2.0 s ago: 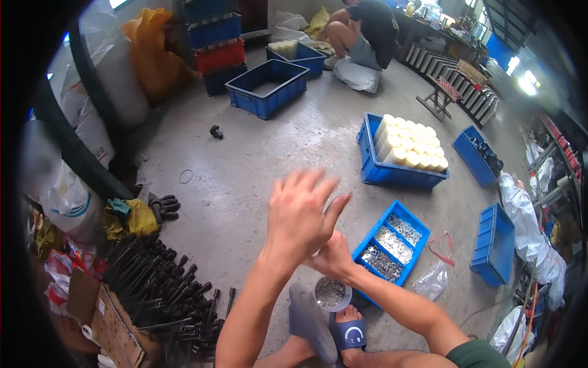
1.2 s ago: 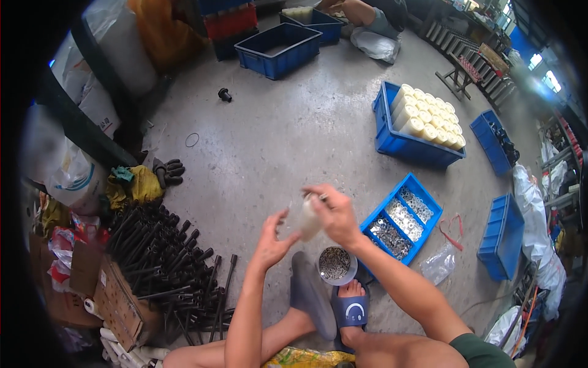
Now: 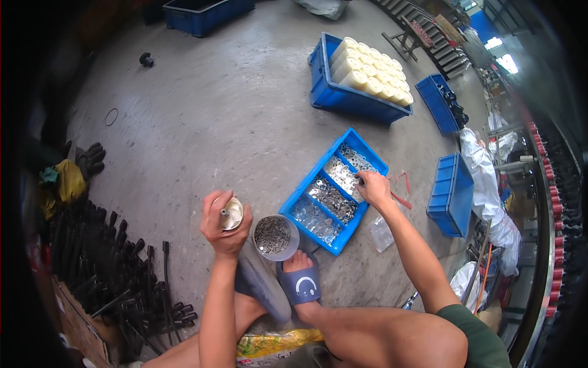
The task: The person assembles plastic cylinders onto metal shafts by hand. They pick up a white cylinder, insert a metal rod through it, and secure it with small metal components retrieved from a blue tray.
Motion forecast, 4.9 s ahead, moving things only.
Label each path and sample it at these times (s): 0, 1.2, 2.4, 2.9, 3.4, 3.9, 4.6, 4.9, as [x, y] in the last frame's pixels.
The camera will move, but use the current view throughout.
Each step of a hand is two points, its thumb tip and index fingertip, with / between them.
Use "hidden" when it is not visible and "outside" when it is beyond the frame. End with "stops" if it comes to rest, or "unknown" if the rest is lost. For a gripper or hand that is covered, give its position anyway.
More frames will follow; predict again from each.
white plastic cylinder on metal shaft: [231, 214] [249, 211] [249, 207] [252, 211] [252, 207] [264, 205] [262, 206] [258, 208]
small white spacer sleeve: hidden hidden hidden hidden hidden [297, 193] [270, 200] [266, 198]
left hand: [246, 206]/[230, 192] [270, 211]/[247, 189] [264, 208]/[246, 185] [268, 211]/[250, 187] [267, 207]/[249, 184] [281, 207]/[262, 184] [281, 207]/[263, 184] [276, 205]/[260, 183]
right hand: [357, 186]/[358, 177] [259, 213]/[254, 201] [344, 184]/[342, 171] [344, 184]/[344, 175] [342, 174]/[343, 167] [296, 203]/[291, 187] [275, 208]/[268, 196] [272, 204]/[262, 193]

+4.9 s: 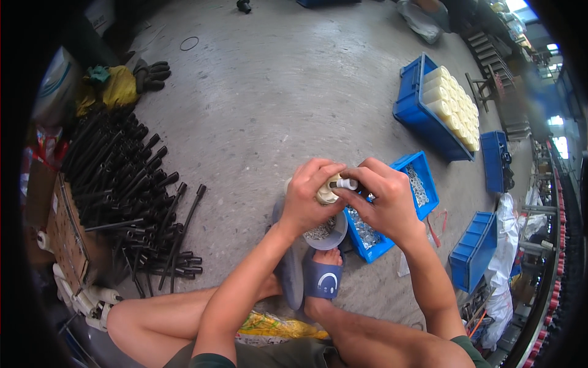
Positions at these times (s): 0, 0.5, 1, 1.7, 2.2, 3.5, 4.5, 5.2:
white plastic cylinder on metal shaft: [328, 190] [324, 183] [316, 187] [316, 185] [315, 184] [325, 189] [320, 189] [324, 191]
small white spacer sleeve: [346, 184] [340, 185] [336, 180] [323, 181] [320, 181] [332, 191] [329, 187] [336, 194]
small metal screw: hidden hidden hidden hidden hidden hidden [338, 206] [342, 193]
left hand: [345, 194]/[342, 168] [335, 196]/[340, 178] [331, 188]/[332, 170] [328, 188]/[326, 171] [324, 188]/[323, 172] [334, 200]/[335, 183] [327, 193]/[330, 178] [337, 202]/[339, 184]
right hand: [348, 192]/[345, 178] [341, 196]/[345, 181] [335, 189]/[338, 173] [361, 218]/[363, 215] [366, 215]/[370, 214] [395, 197]/[395, 195] [345, 212]/[349, 205] [351, 197]/[352, 189]

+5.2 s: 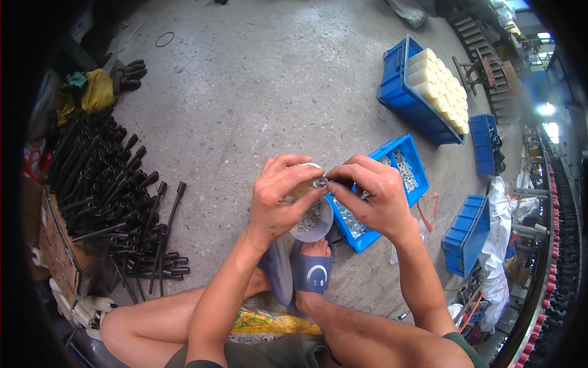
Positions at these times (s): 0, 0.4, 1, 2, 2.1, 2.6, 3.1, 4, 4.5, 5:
white plastic cylinder on metal shaft: [305, 181] [306, 180] [303, 177] [298, 158] [304, 153] [297, 139] [305, 137] [273, 151] [294, 167] [308, 176]
small white spacer sleeve: [318, 183] [316, 180] [314, 174] hidden hidden hidden hidden [202, 128] [216, 153] [226, 180]
small metal screw: [323, 182] [321, 183] [321, 174] hidden hidden hidden hidden hidden [197, 151] [208, 182]
left hand: [320, 191]/[320, 172] [317, 191]/[320, 173] [314, 183]/[310, 166] [311, 161]/[300, 146] [317, 158]/[306, 146] [307, 143]/[299, 123] [313, 143]/[305, 117] [200, 127]/[211, 123] [225, 167]/[235, 130] [246, 189]/[238, 169]
right hand: [333, 186]/[334, 178] [330, 189]/[333, 178] [322, 182]/[332, 174] [316, 157]/[329, 151] [317, 151]/[328, 146] [316, 136]/[327, 133] [321, 136]/[330, 130] [335, 172]/[331, 167] [348, 180]/[344, 174] [376, 164]/[366, 161]

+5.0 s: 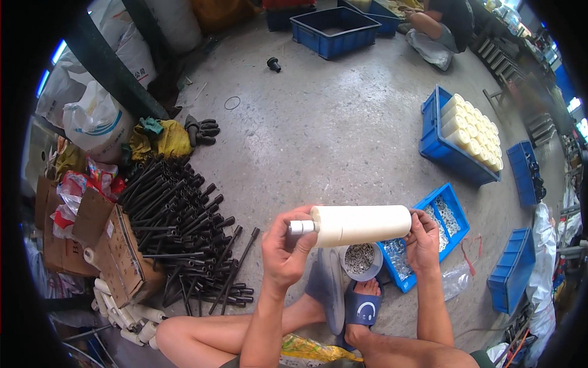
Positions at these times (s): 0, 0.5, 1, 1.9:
white plastic cylinder on metal shaft: [360, 225] [370, 232] [345, 235] [309, 233]
small white spacer sleeve: [302, 226] [314, 244] [293, 227] [251, 210]
small metal screw: [289, 227] [303, 246] [281, 225] hidden
left hand: [316, 233]/[311, 220] [327, 247]/[324, 233] [295, 231]/[307, 207] [245, 210]/[265, 202]
right hand: [414, 213]/[406, 212] [423, 212]/[415, 209] [391, 235]/[387, 236] [377, 246]/[360, 247]

